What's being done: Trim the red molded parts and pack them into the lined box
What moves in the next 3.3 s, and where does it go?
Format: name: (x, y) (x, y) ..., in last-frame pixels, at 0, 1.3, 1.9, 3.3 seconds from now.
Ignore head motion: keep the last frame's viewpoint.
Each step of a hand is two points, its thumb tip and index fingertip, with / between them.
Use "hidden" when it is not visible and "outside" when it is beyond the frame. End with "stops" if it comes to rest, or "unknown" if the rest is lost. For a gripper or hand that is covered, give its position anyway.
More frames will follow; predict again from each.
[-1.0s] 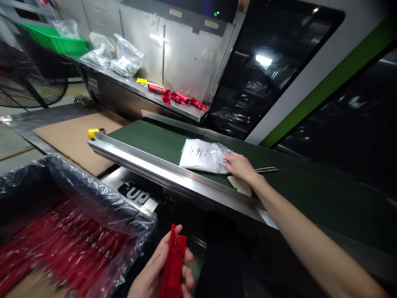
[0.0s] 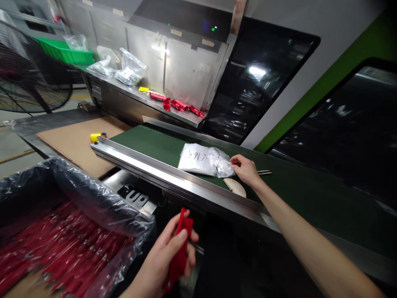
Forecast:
red molded plastic part: (179, 248) (235, 231) (215, 249) (251, 268)
small clear plastic sleeve: (227, 165) (261, 252) (239, 268) (231, 272)
left hand: (187, 226)/(191, 214) (253, 247)/(247, 223) (231, 261)/(222, 243) (221, 251)/(219, 255)
right hand: (228, 163)/(229, 161) (266, 244)/(260, 234) (249, 264)/(249, 271) outside

